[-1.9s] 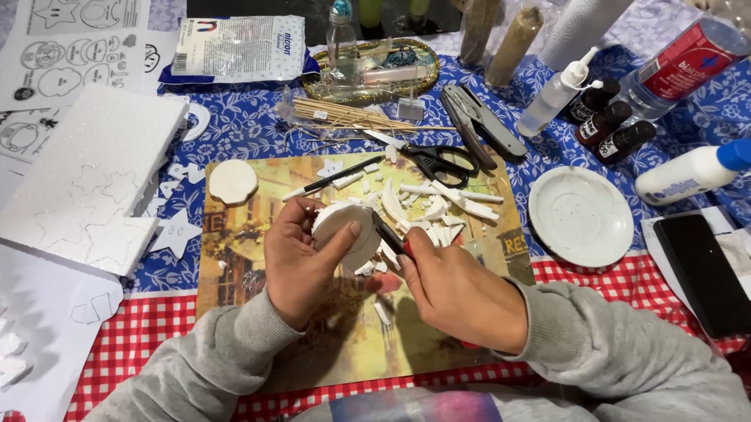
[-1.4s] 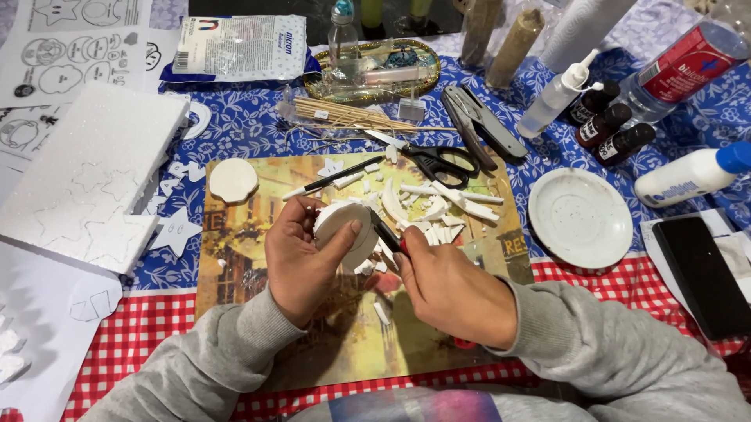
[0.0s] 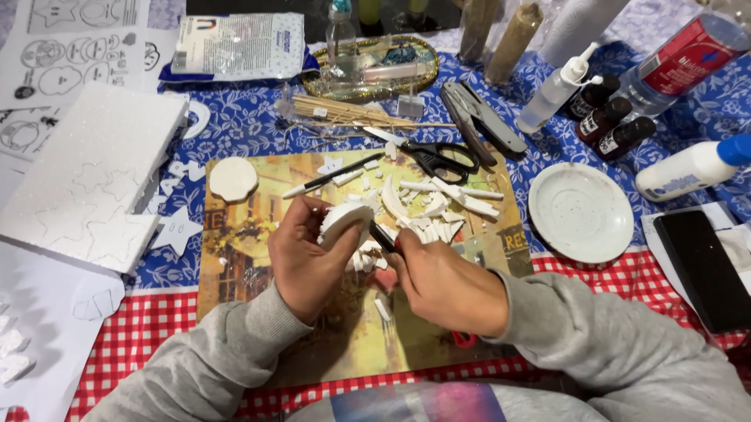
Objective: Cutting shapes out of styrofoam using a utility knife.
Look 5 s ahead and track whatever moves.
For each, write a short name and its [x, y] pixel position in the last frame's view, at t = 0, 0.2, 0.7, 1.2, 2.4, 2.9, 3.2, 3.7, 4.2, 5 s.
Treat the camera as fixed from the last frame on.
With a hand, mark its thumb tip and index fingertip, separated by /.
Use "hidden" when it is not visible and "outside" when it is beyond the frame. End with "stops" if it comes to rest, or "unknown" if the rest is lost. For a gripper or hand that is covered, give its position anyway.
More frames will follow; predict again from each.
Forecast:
round white styrofoam piece: [346, 224] [338, 223] [336, 217] [313, 204] [355, 224] [350, 217] [349, 219] stops
red and black utility knife: [395, 250] [394, 250] [388, 253] [402, 248] [416, 217] [419, 228] [415, 233] [413, 238] stops
left hand: [359, 224]/[335, 213] [350, 218]/[327, 206] [349, 221]/[325, 209] [320, 200]/[298, 192] [352, 221]/[335, 192] [351, 215]/[340, 191] [351, 217]/[341, 193] [356, 219]/[346, 197] stops
right hand: [396, 265]/[410, 256] [389, 266]/[406, 267] [392, 264]/[401, 262] [406, 259]/[415, 266] [405, 245]/[399, 196] [429, 268]/[428, 216] [427, 267]/[418, 218] [422, 272]/[413, 223] [423, 272]/[412, 220] [427, 279]/[412, 226]

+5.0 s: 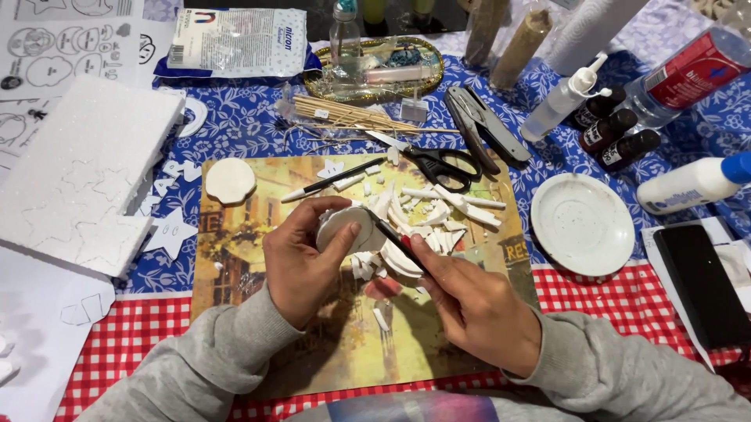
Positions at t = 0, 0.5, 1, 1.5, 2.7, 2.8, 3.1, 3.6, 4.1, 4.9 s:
round white styrofoam piece: [349, 230] [342, 224] [342, 222] [345, 224] [359, 233] [366, 236] [349, 227] [345, 227] [344, 227] [339, 224]
red and black utility knife: [411, 251] [406, 251] [406, 250] [405, 252] [465, 191] [466, 194] [432, 248] [418, 248] [416, 248] [414, 253]
right hand: [427, 289]/[414, 236] [422, 286]/[408, 233] [420, 284]/[406, 232] [419, 284]/[401, 232] [438, 221]/[457, 200] [441, 226]/[460, 207] [435, 277]/[434, 230] [434, 281]/[426, 236] [432, 281]/[426, 236] [426, 287]/[419, 239]

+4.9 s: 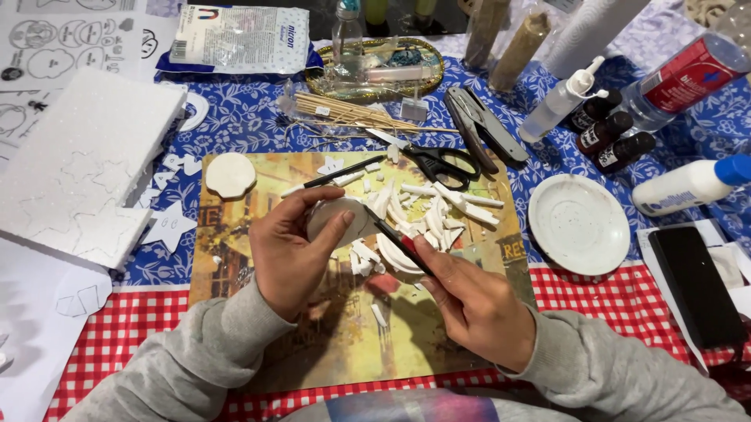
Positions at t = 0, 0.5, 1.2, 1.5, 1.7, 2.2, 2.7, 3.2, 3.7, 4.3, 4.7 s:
round white styrofoam piece: [339, 220] [341, 221] [374, 245] [376, 251] [372, 246] [351, 227] [343, 225] [339, 225] stops
red and black utility knife: [413, 251] [412, 251] [455, 207] [454, 215] [458, 215] [439, 235] [417, 240] [412, 245] [410, 245] [406, 248] [401, 247]
left hand: [349, 218]/[343, 194] [349, 217]/[343, 194] [376, 241]/[374, 214] [380, 247]/[380, 220] [375, 240]/[374, 215] [356, 222]/[344, 203] [356, 221]/[342, 201] stops
right hand: [425, 285]/[419, 237] [426, 284]/[414, 238] [431, 254]/[434, 236] [418, 264]/[436, 253] [424, 254]/[441, 251] [438, 258]/[445, 224] [437, 276]/[432, 238] [434, 277]/[424, 239] [432, 280]/[422, 241] [425, 282]/[416, 240] [420, 280]/[410, 238]

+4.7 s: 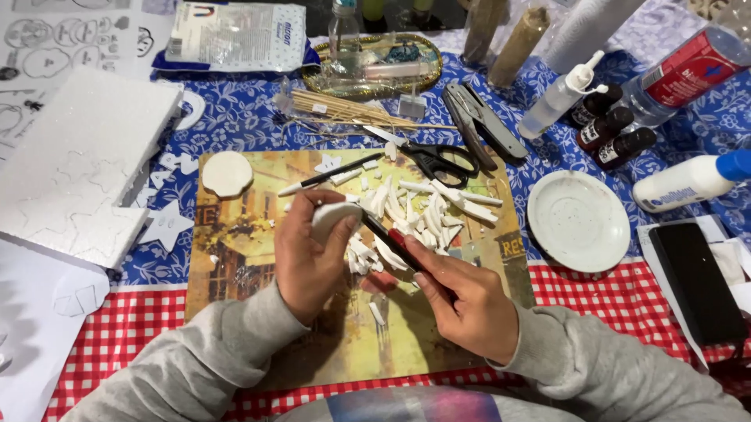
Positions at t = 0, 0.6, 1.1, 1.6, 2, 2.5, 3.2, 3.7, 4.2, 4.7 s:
round white styrofoam piece: [336, 222] [371, 251] [359, 245] [347, 240] [348, 242] [347, 243] [347, 245] [347, 247] [380, 270] [358, 247]
red and black utility knife: [401, 247] [456, 215] [455, 226] [428, 266] [422, 268] [422, 267] [418, 268] [448, 245] [461, 213] [428, 251]
left hand: [351, 217]/[338, 200] [383, 249]/[378, 227] [375, 245]/[366, 221] [364, 237]/[344, 211] [365, 240]/[345, 211] [364, 240]/[344, 211] [363, 242]/[343, 214] [366, 244]/[345, 213] [396, 277]/[386, 242] [366, 238]/[355, 219]
right hand: [420, 280]/[410, 238] [422, 271]/[439, 249] [440, 245]/[447, 221] [438, 284]/[429, 256] [428, 285]/[420, 252] [428, 285]/[419, 251] [425, 286]/[418, 253] [432, 271]/[430, 243] [421, 255]/[441, 249] [428, 273]/[425, 232]

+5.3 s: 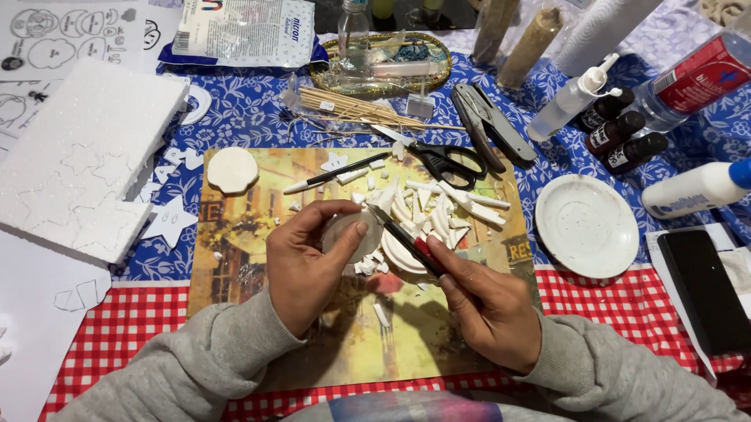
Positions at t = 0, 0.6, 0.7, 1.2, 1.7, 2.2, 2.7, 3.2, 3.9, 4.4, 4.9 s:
round white styrofoam piece: [352, 237] [353, 238] [353, 238] [354, 240] [350, 237] [352, 237] [343, 228] [347, 233] [347, 235] [352, 236] [340, 223]
red and black utility knife: [421, 251] [422, 251] [421, 250] [419, 252] [420, 254] [417, 254] [425, 244] [419, 249] [415, 252] [417, 253] [435, 236]
left hand: [362, 227]/[360, 212] [364, 230]/[361, 213] [364, 230]/[362, 213] [365, 231]/[362, 214] [360, 227]/[359, 212] [362, 230]/[359, 212] [353, 220]/[350, 203] [356, 223]/[352, 207] [357, 225]/[353, 209] [362, 229]/[359, 213] [346, 215]/[341, 197]
right hand: [448, 283]/[434, 239] [446, 282]/[429, 237] [448, 282]/[433, 239] [442, 285]/[426, 239] [446, 287]/[429, 244] [440, 280]/[423, 239] [453, 276]/[438, 234] [442, 277]/[429, 238] [436, 281]/[424, 241] [438, 277]/[423, 241] [456, 265]/[445, 227]

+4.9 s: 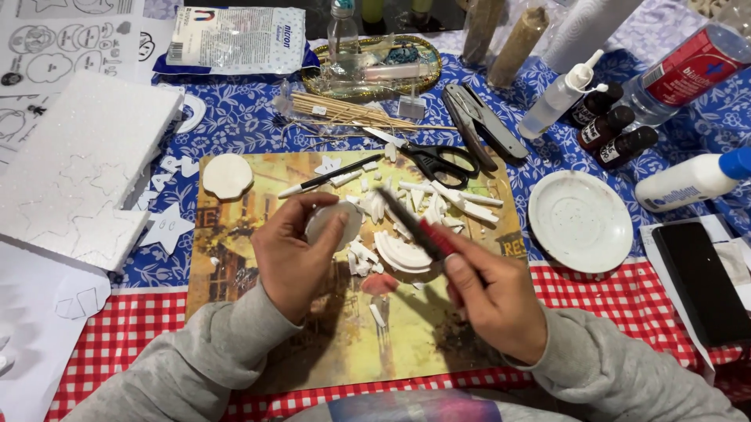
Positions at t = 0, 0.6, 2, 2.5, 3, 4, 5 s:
round white styrofoam piece: [334, 225] [378, 272] [366, 259] [376, 269] [374, 271] [375, 273] [382, 271]
red and black utility knife: [428, 236] [452, 218] [430, 278] [429, 282] [429, 274] [437, 271] [475, 238]
left hand: [340, 217]/[335, 199] [391, 265]/[391, 247] [375, 262]/[387, 237] [381, 268]/[401, 244] [380, 272]/[399, 243] [379, 277]/[391, 249] [400, 283]/[395, 253]
right hand: [449, 262]/[438, 226] [414, 269]/[432, 248] [436, 296]/[429, 259] [432, 294]/[429, 256] [428, 290]/[428, 252] [443, 283]/[435, 248] [430, 266]/[423, 262]

